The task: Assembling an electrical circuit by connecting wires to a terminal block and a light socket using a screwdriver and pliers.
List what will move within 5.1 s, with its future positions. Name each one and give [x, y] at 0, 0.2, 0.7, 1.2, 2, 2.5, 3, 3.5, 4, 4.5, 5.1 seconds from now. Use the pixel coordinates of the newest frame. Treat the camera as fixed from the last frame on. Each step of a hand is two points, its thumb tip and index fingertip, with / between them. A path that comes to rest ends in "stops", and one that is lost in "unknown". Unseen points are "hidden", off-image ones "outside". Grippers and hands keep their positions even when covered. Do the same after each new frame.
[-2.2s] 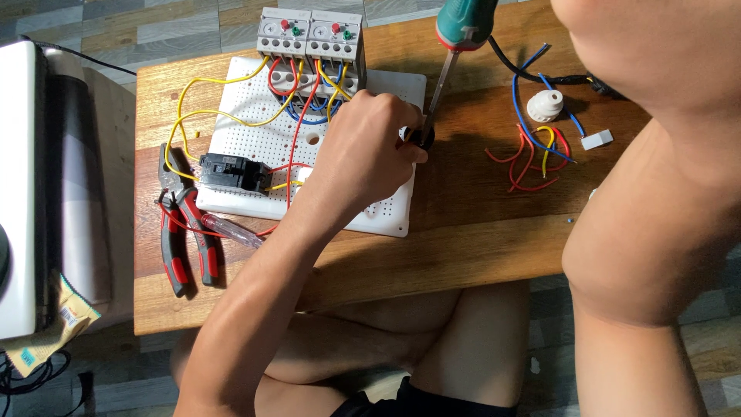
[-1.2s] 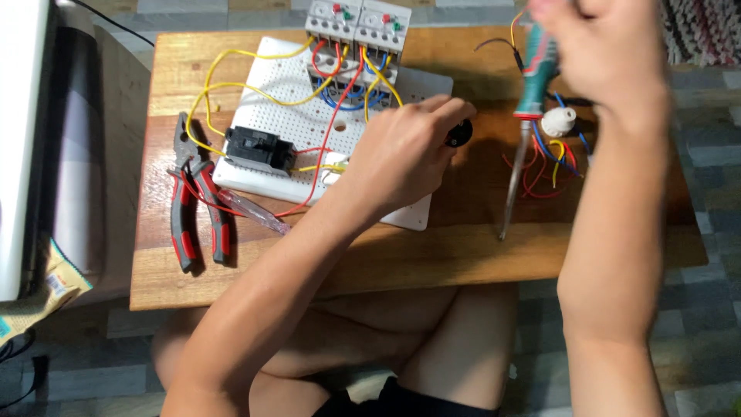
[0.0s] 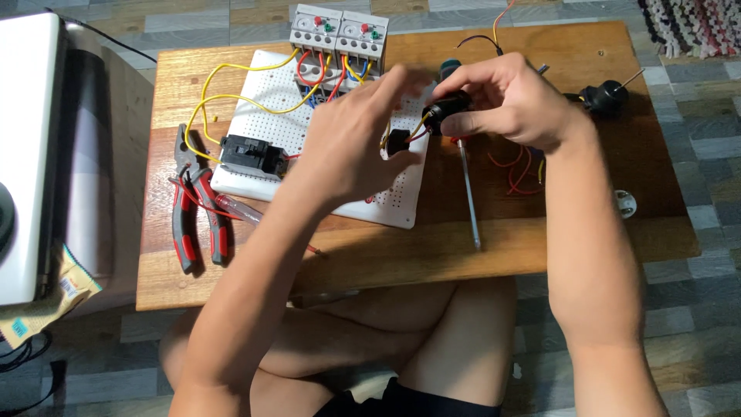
black light socket: [448, 111] [460, 104] [457, 97] [454, 91] [451, 99] [452, 101] [448, 102] [447, 101] [446, 105] [447, 102] [467, 88]
black socket cap: [397, 142] [400, 142] [409, 126] [424, 115] [427, 116] [425, 114] [422, 113] [421, 110] [422, 117] [422, 117] [412, 128]
left hand: [408, 156]/[420, 83] [391, 154]/[420, 103] [406, 137]/[420, 86] [422, 134]/[422, 88] [426, 136]/[423, 106] [418, 141]/[420, 85] [422, 132]/[422, 96] [424, 129]/[426, 95] [426, 133]/[419, 107] [424, 133]/[421, 102] [413, 143]/[415, 110]
right hand: [449, 136]/[433, 106] [452, 134]/[441, 101] [450, 130]/[432, 66] [449, 116]/[435, 63] [448, 133]/[435, 81] [446, 129]/[436, 88] [445, 131]/[433, 89] [445, 127]/[434, 94] [446, 132]/[431, 92] [438, 115]/[435, 102] [469, 91]/[459, 80]

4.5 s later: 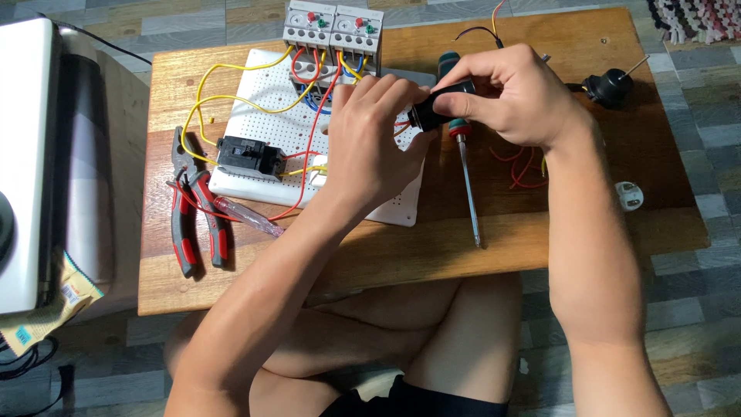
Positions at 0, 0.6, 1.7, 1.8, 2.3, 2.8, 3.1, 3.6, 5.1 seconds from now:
black light socket: [449, 100] [474, 84] [451, 103] [457, 88] [448, 123] stops
black socket cap: [423, 115] [413, 126] [401, 125] [401, 121] [404, 119] [409, 144] stops
thin red wire: [402, 124] [402, 124] [421, 122] [421, 118] [423, 107] [418, 112] [415, 103] [421, 116] [428, 118]
left hand: [425, 131]/[422, 100] [414, 142]/[416, 108] [418, 132]/[417, 129] [418, 128]/[415, 127] [414, 135]/[417, 115] [408, 134]/[411, 124] [407, 124]/[405, 123] [407, 125]/[407, 126] [413, 123]/[412, 131]
right hand: [440, 112]/[436, 99] [471, 87]/[460, 76] [456, 103]/[439, 91] [457, 102]/[440, 88] [437, 104]/[433, 106] [430, 101]/[429, 97] [425, 109]/[422, 92] [430, 106]/[428, 106] [440, 118]/[433, 113]

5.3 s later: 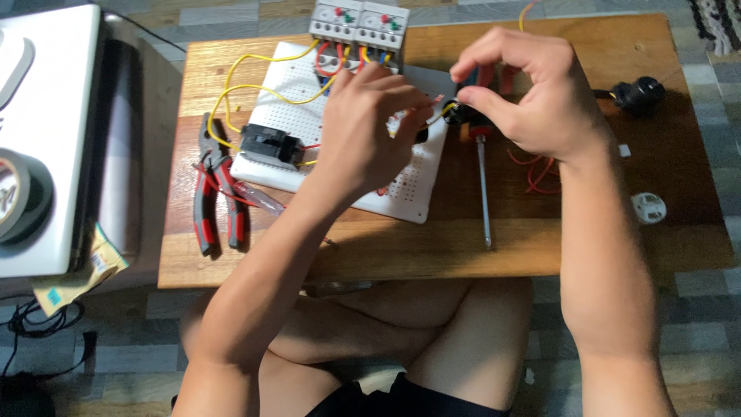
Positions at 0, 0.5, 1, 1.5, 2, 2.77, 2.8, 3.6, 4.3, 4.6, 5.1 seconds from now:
red and black pliers: [214, 177] [214, 177] [214, 177] [211, 178] [203, 183] [396, 100] [394, 98] [393, 136] [392, 140] stops
thin red wire: [435, 101] [437, 103] [425, 104] [419, 97] [422, 103] [411, 122] [413, 117] [451, 144] [438, 134] stops
left hand: [425, 113]/[425, 114] [428, 113]/[426, 113] [419, 124]/[413, 106] [256, 224]/[177, 175] [202, 220]/[179, 213] [381, 139]/[356, 145] [381, 137]/[357, 141] [370, 167]/[350, 162] [366, 172]/[347, 164] [363, 168]/[344, 165] [361, 165]/[341, 171]
right hand: [461, 95]/[458, 82] [451, 94]/[440, 62] [438, 106]/[435, 97] [415, 102]/[420, 81] [413, 106]/[425, 65] [421, 123]/[421, 110] [420, 121]/[420, 111] [426, 147]/[423, 124] [425, 147]/[422, 133] [424, 148]/[421, 132] [422, 142]/[417, 139]

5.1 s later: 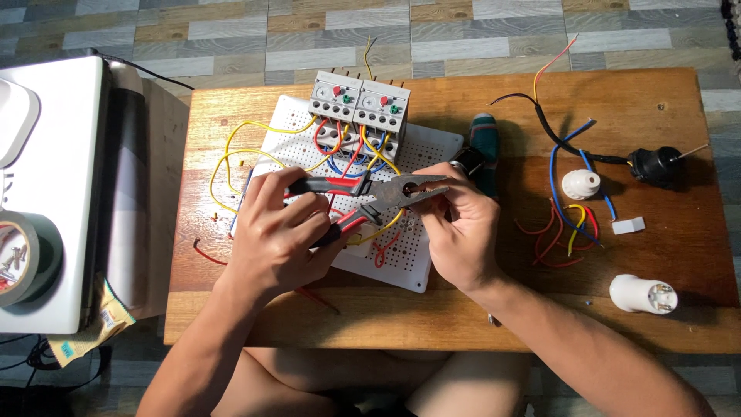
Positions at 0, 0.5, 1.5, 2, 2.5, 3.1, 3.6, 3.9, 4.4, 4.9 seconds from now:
left hand: [345, 222]/[322, 230] [336, 231]/[320, 233] [339, 237]/[325, 236] [328, 228]/[326, 229] [327, 228]/[318, 234] [325, 227]/[323, 230] [327, 233]/[318, 237] [324, 228]/[320, 230] stops
right hand: [410, 197]/[404, 197] [405, 191]/[403, 198] [411, 193]/[406, 197] [407, 194]/[391, 203] [407, 195]/[388, 206] [405, 197]/[404, 205] [403, 199]/[404, 204] [407, 195]/[397, 201] [406, 194]/[389, 204] [404, 194]/[399, 201]

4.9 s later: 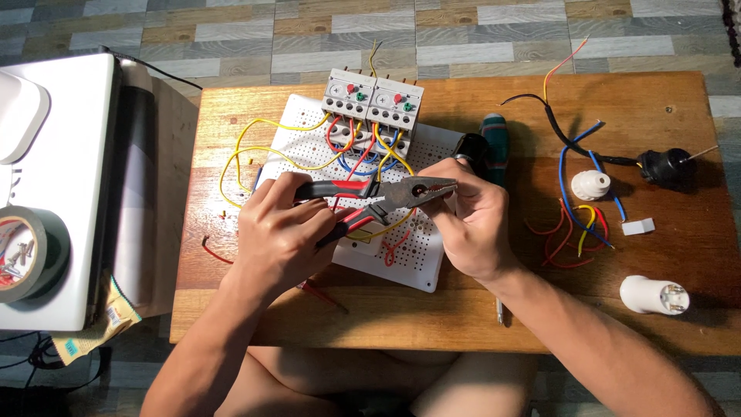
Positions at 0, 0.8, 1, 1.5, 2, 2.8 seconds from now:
left hand: [329, 225]/[325, 228] [338, 227]/[329, 229] [335, 227]/[327, 226] [360, 221]/[332, 225] [347, 224]/[325, 225] [362, 221]/[333, 227]
right hand: [414, 193]/[408, 200] [414, 194]/[417, 196] [415, 193]/[411, 196] [418, 188]/[404, 198] [420, 185]/[405, 196] [419, 187]/[423, 192]

